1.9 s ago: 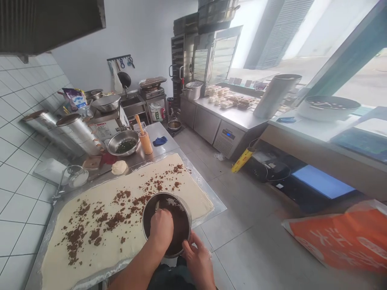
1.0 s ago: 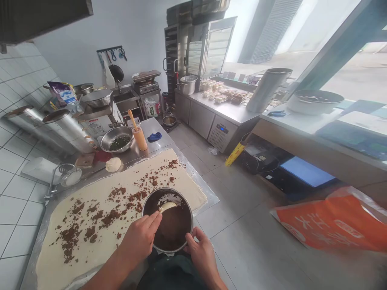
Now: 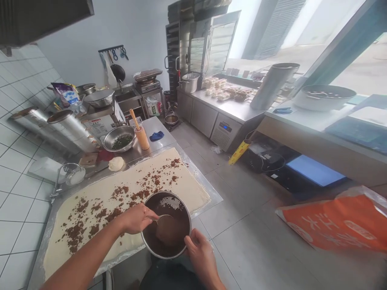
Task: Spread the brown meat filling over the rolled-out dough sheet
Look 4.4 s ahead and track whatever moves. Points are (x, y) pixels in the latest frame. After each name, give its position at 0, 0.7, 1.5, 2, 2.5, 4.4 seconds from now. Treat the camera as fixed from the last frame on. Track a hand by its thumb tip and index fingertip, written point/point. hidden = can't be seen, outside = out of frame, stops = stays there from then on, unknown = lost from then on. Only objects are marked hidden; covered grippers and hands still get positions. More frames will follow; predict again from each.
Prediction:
round metal bowl of brown filling: (166, 225) (161, 239) (156, 238) (153, 241) (160, 238) hidden
cream plastic spoon: (160, 217) (151, 232) (141, 240) (161, 242) (145, 230) (171, 223)
left hand: (153, 221)/(162, 220) (145, 231)/(145, 228) (128, 249)/(130, 250) (141, 244)/(149, 246) (134, 237)/(132, 244) (159, 232)/(169, 223)
right hand: (188, 237)/(192, 245) (187, 247)/(189, 252) (180, 245)/(184, 250) (175, 246)/(178, 250) (181, 248)/(185, 254) unknown

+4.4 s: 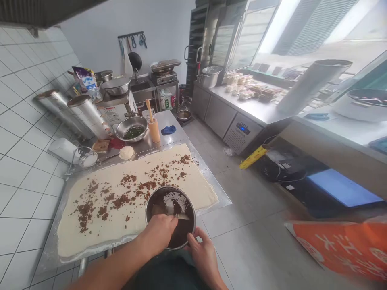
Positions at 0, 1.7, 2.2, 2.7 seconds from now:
round metal bowl of brown filling: hidden (171, 212) (223, 229) (284, 248)
cream plastic spoon: (180, 217) (164, 207) (157, 183) (181, 174)
left hand: (167, 224)/(177, 216) (162, 209)/(164, 205) (152, 187)/(153, 183) (178, 176)/(177, 173)

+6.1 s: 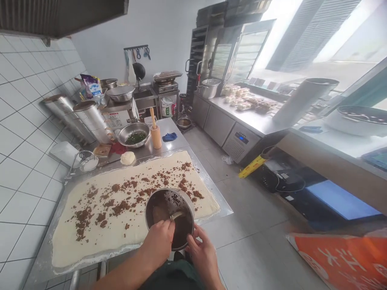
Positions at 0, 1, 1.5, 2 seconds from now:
cream plastic spoon: (174, 216) (179, 222) (183, 221) (177, 205)
left hand: (167, 236)/(175, 226) (170, 237)/(180, 226) (182, 234)/(185, 233) (173, 203)/(172, 203)

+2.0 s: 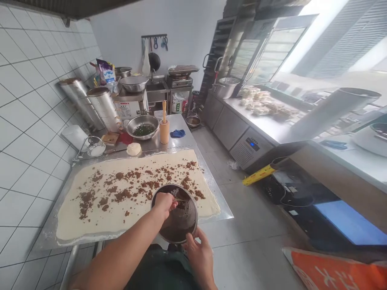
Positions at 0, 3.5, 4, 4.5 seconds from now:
round metal bowl of brown filling: (175, 213) (185, 217) (182, 208) (171, 212)
cream plastic spoon: (180, 201) (145, 184) (170, 197) (168, 191)
left hand: (176, 198)/(175, 197) (130, 203)/(137, 192) (150, 219)/(159, 209) (156, 204)/(166, 195)
right hand: (188, 233)/(191, 238) (199, 234)/(205, 245) (195, 228)/(194, 232) (187, 229)/(190, 235)

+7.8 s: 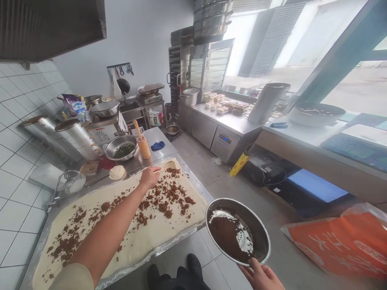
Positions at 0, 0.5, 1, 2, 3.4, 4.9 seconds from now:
round metal bowl of brown filling: hidden hidden (186, 218) (165, 218) (163, 225) (163, 224)
cream plastic spoon: (165, 167) (123, 190) (112, 205) (154, 217) (169, 231) (159, 210)
left hand: (158, 172)/(161, 169) (111, 202)/(115, 195) (99, 230)/(107, 215) (139, 238)/(152, 224) (155, 250)/(169, 243) (149, 242)/(159, 232)

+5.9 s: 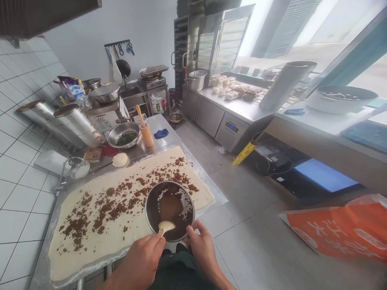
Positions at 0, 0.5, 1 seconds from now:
cream plastic spoon: (164, 227) (170, 220) (166, 212)
left hand: (156, 249)/(167, 242) (155, 241)/(169, 229) (152, 233)/(162, 219)

